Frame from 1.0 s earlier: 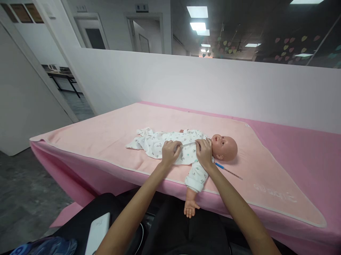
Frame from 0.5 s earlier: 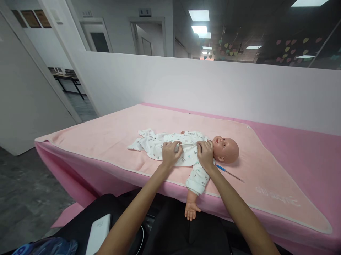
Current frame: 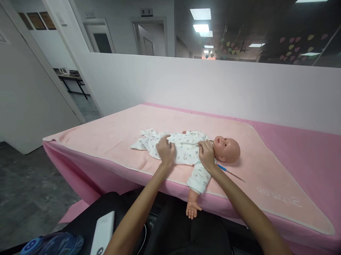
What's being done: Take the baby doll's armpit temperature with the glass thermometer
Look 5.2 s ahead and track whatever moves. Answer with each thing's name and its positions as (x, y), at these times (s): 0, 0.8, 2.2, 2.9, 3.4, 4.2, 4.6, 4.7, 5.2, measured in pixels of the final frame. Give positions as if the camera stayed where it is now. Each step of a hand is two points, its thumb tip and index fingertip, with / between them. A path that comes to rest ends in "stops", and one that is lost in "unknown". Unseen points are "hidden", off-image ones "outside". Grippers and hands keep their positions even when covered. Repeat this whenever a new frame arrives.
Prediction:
left hand: (170, 145)/(171, 137) (201, 147)/(202, 147) (197, 131)/(199, 133) (194, 151)/(196, 153) (195, 132)/(196, 132) (195, 133)/(188, 135) (194, 132)/(186, 137) stops
right hand: (202, 146)/(197, 146) (245, 181)/(240, 180) (204, 135)/(200, 139) (210, 144)/(207, 146) (225, 135)/(222, 139) (242, 136)/(235, 137) (234, 137)/(227, 140) stops

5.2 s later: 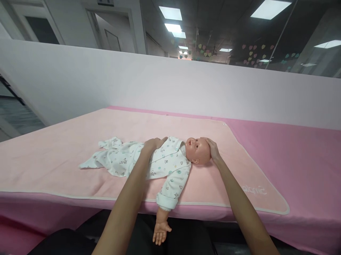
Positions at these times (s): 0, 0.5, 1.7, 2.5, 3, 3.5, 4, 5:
left hand: (168, 138)/(161, 143) (167, 137)/(162, 143) (176, 148)/(180, 147) (173, 138)/(174, 141) (170, 137)/(172, 137) (170, 137)/(172, 137) (169, 137)/(171, 137) (171, 139)/(174, 138)
right hand: (206, 138)/(202, 140) (219, 136)/(212, 135) (209, 140)/(206, 143) (176, 144)/(176, 147) (178, 145)/(177, 145) (181, 141)/(177, 142) (183, 138)/(180, 138) (200, 104)/(197, 104)

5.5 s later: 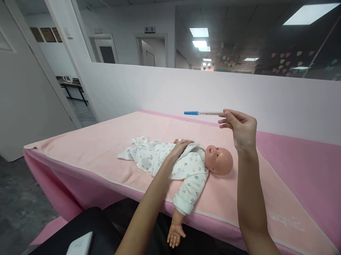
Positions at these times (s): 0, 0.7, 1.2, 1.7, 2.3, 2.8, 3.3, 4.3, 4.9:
glass thermometer with blue cap: (205, 113) (206, 112) (203, 120) (225, 181) (225, 186) (226, 191) stops
left hand: (191, 143)/(195, 143) (192, 143)/(193, 143) (192, 144)/(193, 143) (195, 150)/(198, 150) (197, 152)/(200, 152) (192, 148)/(194, 144) (194, 152)/(197, 151) (195, 151)/(196, 152) (195, 154)/(196, 150)
right hand: (226, 112)/(223, 111) (224, 115)/(225, 110) (221, 113)/(221, 110) (237, 178)/(238, 177) (211, 170)/(209, 168) (197, 155)/(192, 147) (194, 153)/(191, 149) (196, 155)/(194, 154) (197, 152)/(196, 152)

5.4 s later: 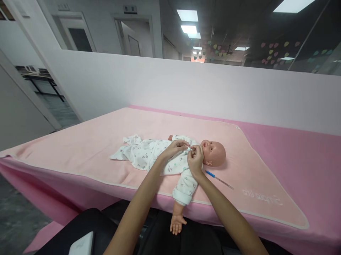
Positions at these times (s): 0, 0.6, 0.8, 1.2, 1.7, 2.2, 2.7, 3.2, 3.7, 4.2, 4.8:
left hand: (189, 148)/(190, 146) (177, 156)/(180, 153) (171, 155)/(175, 155) (174, 153)/(175, 154) (173, 152)/(174, 153) (176, 155)/(178, 152) (177, 155)/(179, 152) (177, 154)/(178, 152) (176, 154)/(178, 154) (175, 154)/(173, 156) (176, 153)/(178, 152)
right hand: (192, 152)/(190, 150) (182, 155)/(178, 155) (181, 154)/(177, 155) (180, 155)/(178, 153) (180, 156)/(178, 156) (181, 153)/(177, 153) stops

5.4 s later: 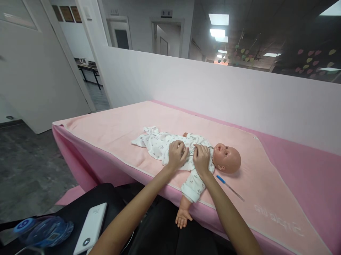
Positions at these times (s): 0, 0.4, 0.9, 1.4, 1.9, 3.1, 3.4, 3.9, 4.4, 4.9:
left hand: (188, 148)/(186, 152) (190, 152)/(191, 150) (173, 149)/(177, 148) (181, 151)/(186, 145) (182, 150)/(184, 150) (180, 152)/(182, 150) (178, 152)/(179, 150) (175, 148)/(178, 148) (182, 151)/(184, 152) (182, 151)/(183, 152)
right hand: (197, 148)/(193, 146) (198, 149)/(194, 146) (200, 149)/(194, 146) (186, 150)/(182, 148) (186, 150)/(183, 151) (187, 149)/(184, 151) (186, 149)/(184, 151) (187, 149)/(185, 151) (186, 149)/(185, 150) (190, 153)/(186, 150)

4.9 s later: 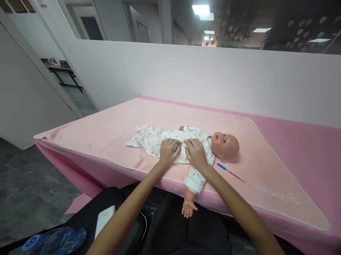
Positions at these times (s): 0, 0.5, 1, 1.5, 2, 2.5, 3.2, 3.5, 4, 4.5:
glass thermometer with blue cap: (231, 172) (231, 173) (232, 178) (231, 168) (230, 165) (242, 154) (248, 147) (233, 167) (289, 161) (237, 173)
right hand: (188, 147)/(184, 144) (234, 176)/(235, 174) (234, 179)/(234, 181) (232, 168)/(232, 169) (226, 163)/(227, 164) (233, 153)/(230, 156) (244, 142)/(238, 151) (241, 154)/(235, 156) (262, 157)/(245, 165) (246, 159)/(244, 160)

